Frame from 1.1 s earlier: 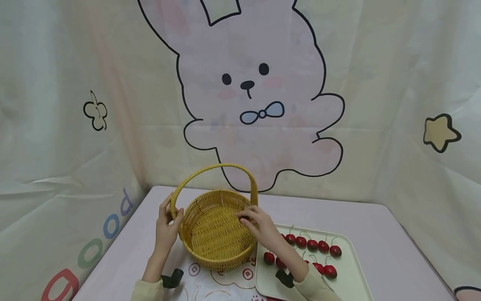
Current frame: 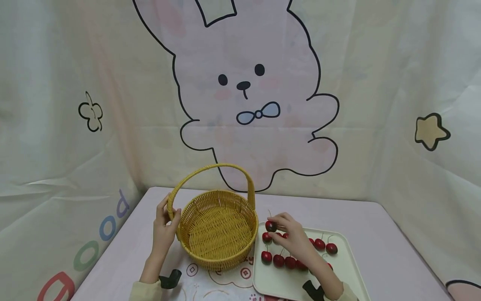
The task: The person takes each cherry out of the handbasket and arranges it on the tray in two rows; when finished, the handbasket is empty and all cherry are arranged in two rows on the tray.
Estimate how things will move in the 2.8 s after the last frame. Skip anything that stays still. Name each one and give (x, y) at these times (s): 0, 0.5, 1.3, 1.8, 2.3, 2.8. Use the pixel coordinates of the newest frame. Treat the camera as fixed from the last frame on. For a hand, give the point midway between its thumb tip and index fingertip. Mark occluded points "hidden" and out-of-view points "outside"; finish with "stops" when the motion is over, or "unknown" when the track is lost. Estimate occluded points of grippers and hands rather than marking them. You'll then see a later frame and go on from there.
dark red cherry: (271, 226) (285, 233) (315, 244) (336, 254) (341, 267) hidden
right hand: (271, 230) (286, 236) (317, 247) (337, 257) (342, 271) unknown

